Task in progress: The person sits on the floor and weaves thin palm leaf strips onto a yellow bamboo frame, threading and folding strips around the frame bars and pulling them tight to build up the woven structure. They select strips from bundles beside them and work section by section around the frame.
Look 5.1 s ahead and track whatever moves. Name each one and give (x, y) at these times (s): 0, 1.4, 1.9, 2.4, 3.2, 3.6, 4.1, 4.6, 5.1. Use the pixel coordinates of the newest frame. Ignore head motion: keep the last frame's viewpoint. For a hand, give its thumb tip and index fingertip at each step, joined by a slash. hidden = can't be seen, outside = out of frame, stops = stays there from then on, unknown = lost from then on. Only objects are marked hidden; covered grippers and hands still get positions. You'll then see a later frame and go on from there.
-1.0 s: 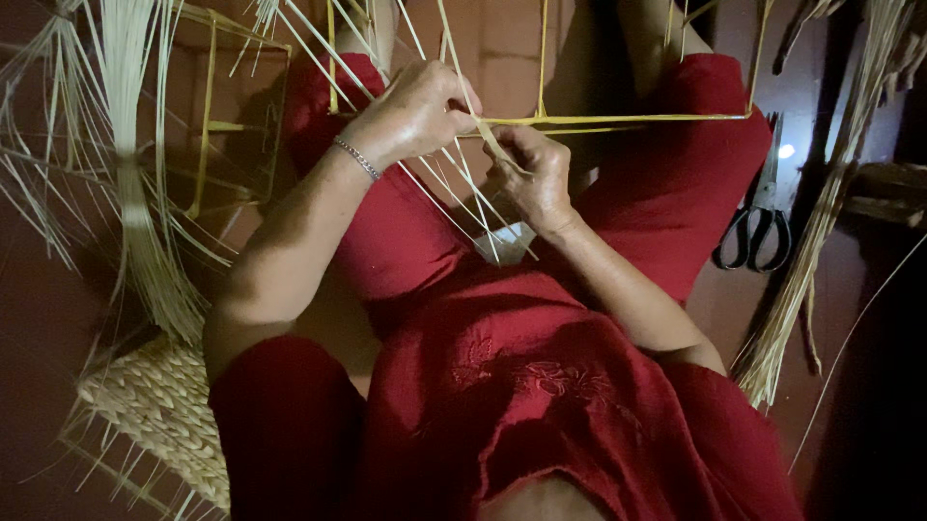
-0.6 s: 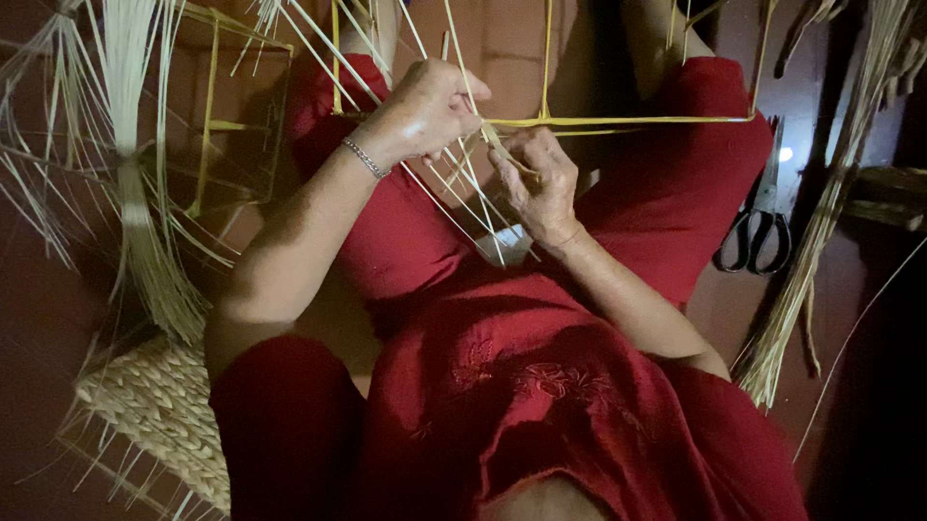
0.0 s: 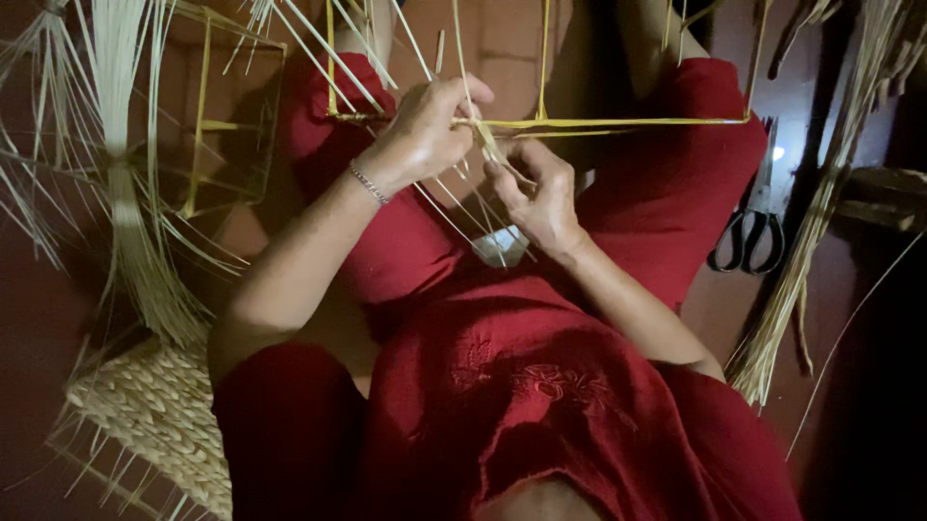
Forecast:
yellow bamboo frame with strips attached: (542, 116) (538, 120) (537, 118) (541, 115) (538, 118) (538, 119) (550, 116) (568, 99) (528, 131)
flat tan wrapping strip: (491, 143) (498, 140) (493, 132) (500, 122) (498, 139) (500, 136) (513, 134) (532, 119) (503, 169)
left hand: (466, 120)/(488, 94) (479, 124)/(488, 132) (478, 122)/(487, 127) (479, 125)/(489, 100) (492, 122)/(492, 130) (481, 107)/(485, 88) (389, 107)/(395, 101) (497, 131)/(504, 118) (479, 130)/(485, 137)
right hand: (496, 163)/(502, 160) (502, 170)/(519, 141) (502, 181)/(497, 135) (523, 108)/(524, 94) (505, 155)/(509, 136) (500, 146)/(497, 148) (516, 146)/(518, 149) (539, 133)/(538, 139) (557, 185)/(558, 182)

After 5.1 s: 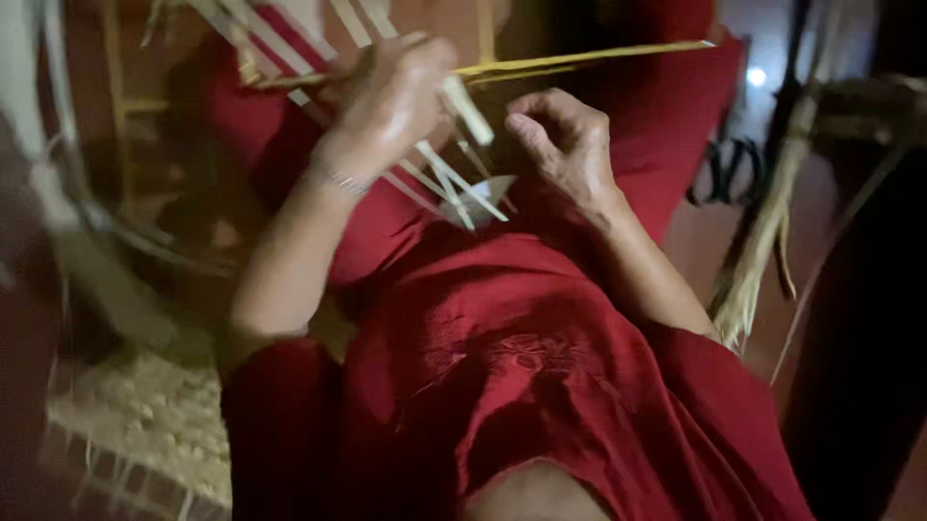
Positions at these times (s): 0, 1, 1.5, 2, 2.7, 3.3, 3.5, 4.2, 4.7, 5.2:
yellow bamboo frame with strips attached: (487, 64) (389, 76) (390, 75) (442, 67) (501, 51) (499, 51) (498, 49) (499, 49) (499, 54) (493, 56)
flat tan wrapping strip: (466, 110) (375, 126) (376, 126) (431, 118) (467, 82) (465, 80) (465, 77) (473, 69) (491, 32) (481, 36)
thin pale palm strip: hidden hidden hidden (767, 229) (459, 81) outside outside (449, 25) (440, 32) (443, 34)
left hand: (434, 70)/(442, 76) (344, 81)/(353, 82) (345, 81)/(353, 80) (398, 68)/(409, 52) (443, 48)/(445, 55) outside outside (459, 48)/(454, 35) (454, 52)/(452, 52) (455, 60)/(465, 57)
right hand: (525, 119)/(526, 116) (725, 262)/(727, 263) (773, 399)/(767, 389) (767, 254)/(773, 250) (490, 96)/(485, 95) (478, 93)/(474, 103) (480, 89)/(478, 102) (492, 62)/(489, 85) (523, 71)/(493, 85) (473, 101)/(469, 93)

